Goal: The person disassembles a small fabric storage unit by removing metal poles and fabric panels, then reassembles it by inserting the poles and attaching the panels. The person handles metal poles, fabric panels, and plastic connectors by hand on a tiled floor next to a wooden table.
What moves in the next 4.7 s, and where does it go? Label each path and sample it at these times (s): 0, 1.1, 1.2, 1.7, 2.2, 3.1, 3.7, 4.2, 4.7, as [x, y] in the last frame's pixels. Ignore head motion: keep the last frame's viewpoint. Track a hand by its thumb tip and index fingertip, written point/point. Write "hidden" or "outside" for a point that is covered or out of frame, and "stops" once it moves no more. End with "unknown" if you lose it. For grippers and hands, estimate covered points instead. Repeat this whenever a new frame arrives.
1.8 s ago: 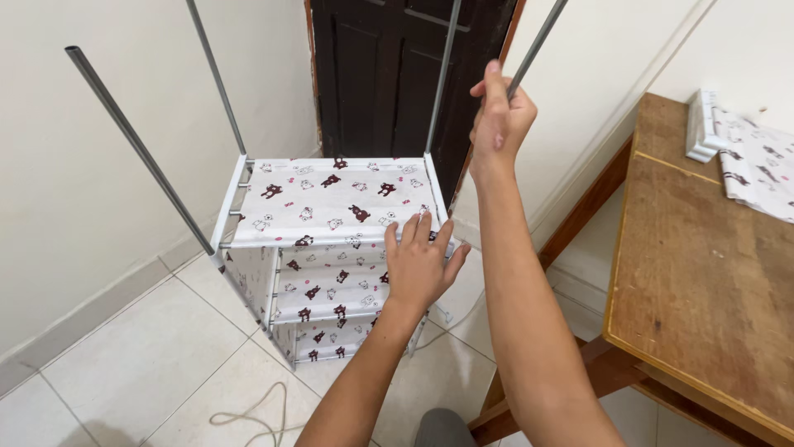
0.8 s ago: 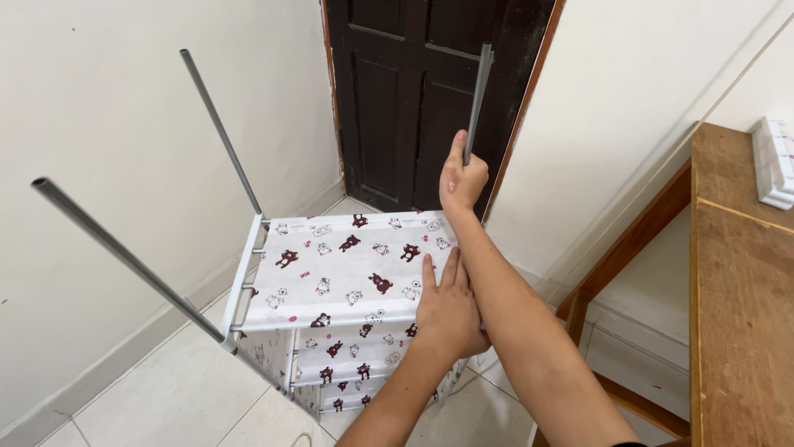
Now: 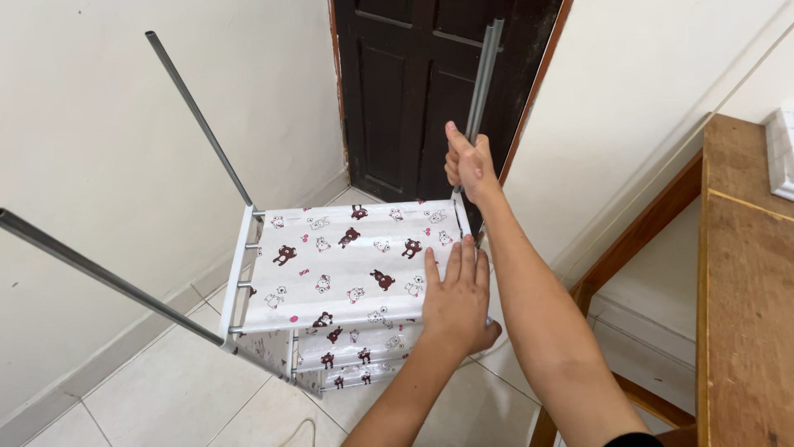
bear-print fabric storage rack: [347, 296] [347, 296] [347, 296] [347, 296] [347, 296] [347, 296] [421, 297] [403, 295] [370, 289]
gray metal pole: [476, 118] [497, 113] [503, 118] [506, 108] [501, 87] [446, 133] [321, 205] [328, 226] [382, 208]
gray metal pole: [481, 106] hidden hidden [489, 106] [484, 95] [440, 143] [333, 219] [322, 221] [380, 221]
gray metal pole: [109, 278] [109, 278] [109, 278] [109, 278] [109, 278] [109, 278] [302, 224] [292, 256] [365, 244]
left hand: [491, 328]/[475, 250] [483, 329]/[471, 250] [484, 327]/[473, 248] [469, 240]/[462, 210] [465, 226]/[452, 218] [264, 274]/[202, 270] [346, 310]/[338, 281] [350, 328]/[344, 306] [371, 326]/[360, 297]
right hand: [454, 124]/[467, 158] [479, 121]/[475, 166] [487, 125]/[475, 170] [470, 124]/[471, 155] [469, 112]/[465, 154] [416, 160]/[421, 189] [308, 236]/[318, 276] [299, 263]/[330, 302] [363, 236]/[362, 288]

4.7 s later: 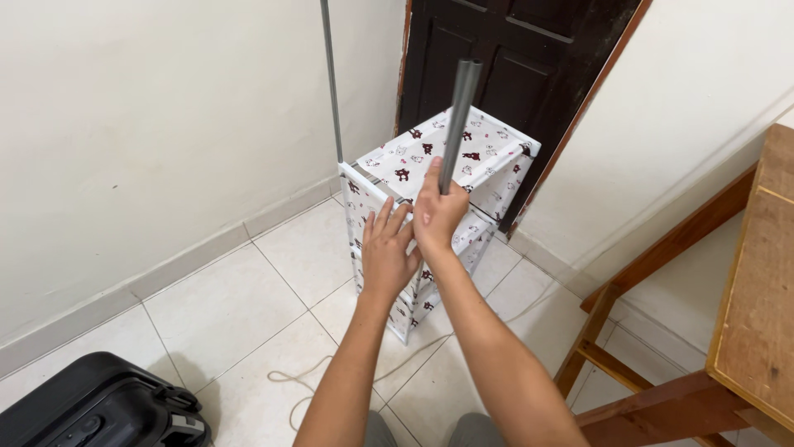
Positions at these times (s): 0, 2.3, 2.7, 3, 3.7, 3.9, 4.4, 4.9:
bear-print fabric storage rack: [428, 211] [451, 209] stops
gray metal pole: [454, 137] hidden [410, 144] [320, 148] [396, 187] [393, 183] [347, 181] [315, 159]
gray metal pole: [459, 134] hidden [415, 141] [325, 146] [397, 187] [395, 183] [350, 178] [318, 159]
gray metal pole: [449, 143] [452, 139] [452, 139] [452, 139] [450, 137] [478, 88] [354, 162] [319, 155]
left hand: [423, 244]/[417, 218] [437, 242]/[426, 223] [443, 229]/[413, 191] [363, 168]/[380, 184] [412, 211]/[383, 192] [412, 209]/[380, 193] [359, 182]/[388, 176] [345, 159]/[343, 167]
right hand: [435, 158]/[426, 202] outside/[535, 12] [443, 204]/[448, 224] [439, 208]/[429, 198] [444, 165]/[425, 199] [495, 91]/[467, 142] [393, 192]/[385, 180] [387, 106]/[382, 104]

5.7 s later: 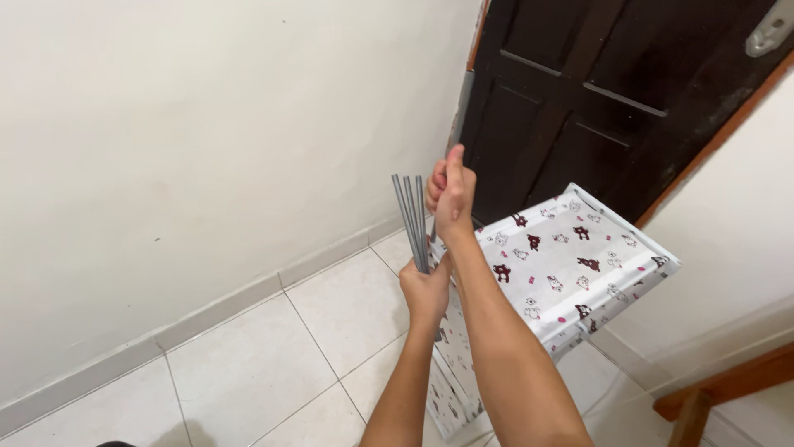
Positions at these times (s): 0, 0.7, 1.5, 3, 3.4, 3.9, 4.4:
gray metal pole: [414, 246] [417, 234] [546, 283] [587, 427] [571, 429] [609, 415] outside
gray metal pole: [419, 246] [420, 234] [548, 284] [590, 428] [574, 431] [613, 417] outside
gray metal pole: [424, 246] [428, 242] [589, 315] [624, 404] [605, 407] [669, 424] outside
gray metal pole: [454, 143] [523, 158] [600, 298] [616, 408] [598, 412] [666, 413] outside
white plastic connector bar: hidden hidden hidden [565, 396] [574, 402] [638, 388] outside
left hand: [452, 251]/[438, 243] [440, 243]/[438, 249] [573, 289]/[562, 318] [608, 429]/[601, 446] [588, 432]/outside [640, 428]/[637, 436] outside
right hand: [464, 147]/[450, 189] [538, 95]/[518, 106] [545, 310]/[532, 314] [576, 439]/[593, 421] [580, 433]/[585, 435] outside outside

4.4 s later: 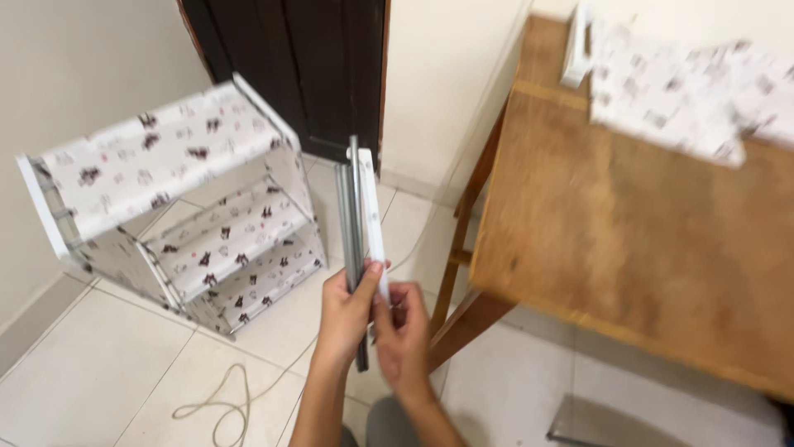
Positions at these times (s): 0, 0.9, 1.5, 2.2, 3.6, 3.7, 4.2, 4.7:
gray metal pole: [352, 258] outside outside outside outside outside outside hidden
gray metal pole: [356, 258] outside outside outside outside outside outside hidden
gray metal pole: [350, 258] outside outside outside outside outside outside hidden
gray metal pole: [359, 242] outside outside outside outside outside outside hidden
white plastic connector bar: [372, 230] outside [606, 15] [651, 5] stops
left hand: [375, 261]/[384, 264] outside/[688, 13] outside/[657, 15] outside/[680, 12] outside outside outside outside
right hand: [374, 290]/[375, 289] [698, 50]/[682, 56] [580, 60]/[575, 70] [648, 43]/[628, 66] outside outside outside outside

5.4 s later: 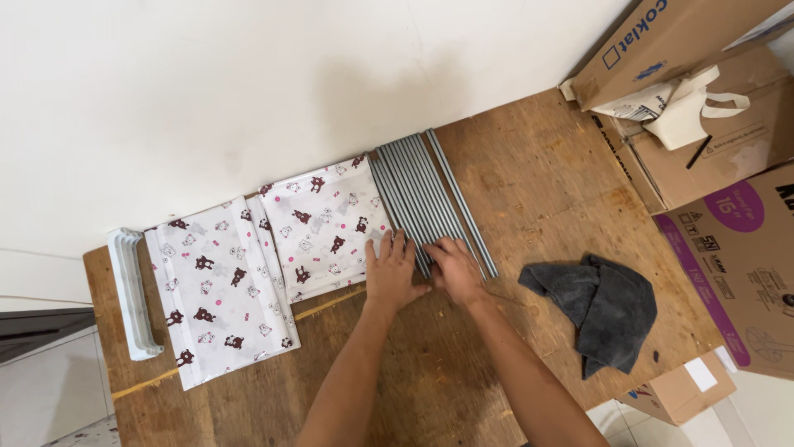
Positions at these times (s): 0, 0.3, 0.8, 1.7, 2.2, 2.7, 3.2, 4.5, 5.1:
row of gray metal poles: [427, 201] [429, 205] [428, 204] [419, 205] [419, 206] [414, 205] [408, 194] hidden hidden
left hand: [420, 286]/[408, 240] [419, 275]/[411, 248] [415, 278]/[409, 245] [403, 278]/[405, 248] [393, 273]/[404, 249] [397, 280]/[401, 248] [313, 293]/[307, 281] outside outside
right hand: [441, 272]/[426, 248] [434, 272]/[426, 254] [432, 274]/[425, 251] [458, 247]/[473, 224] [465, 247]/[462, 218] [457, 244]/[459, 213] [409, 237]/[425, 211] outside/[72, 436] outside

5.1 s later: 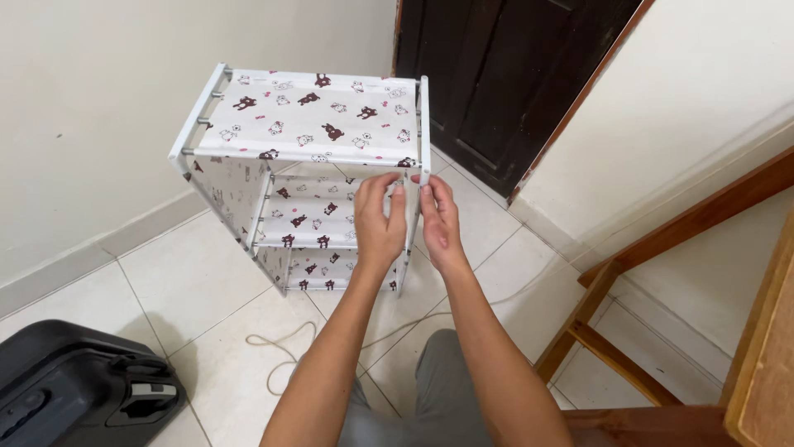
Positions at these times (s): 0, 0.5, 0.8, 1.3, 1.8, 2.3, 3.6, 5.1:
bear-print fabric storage rack: [316, 174] [316, 168] [316, 171] [320, 177] [306, 167] [329, 164] stops
left hand: [403, 193]/[400, 181] [426, 167]/[431, 166] [443, 191]/[431, 178] [439, 178]/[437, 183] [376, 165]/[388, 179] [267, 146]/[269, 164] [389, 179]/[387, 155] [321, 210]/[291, 175]
right hand: [427, 186]/[418, 177] [422, 178]/[420, 166] [421, 188]/[424, 173] [425, 194]/[425, 182] [435, 183]/[433, 170] [409, 168]/[399, 161] [382, 186]/[373, 187] [431, 198]/[419, 199]

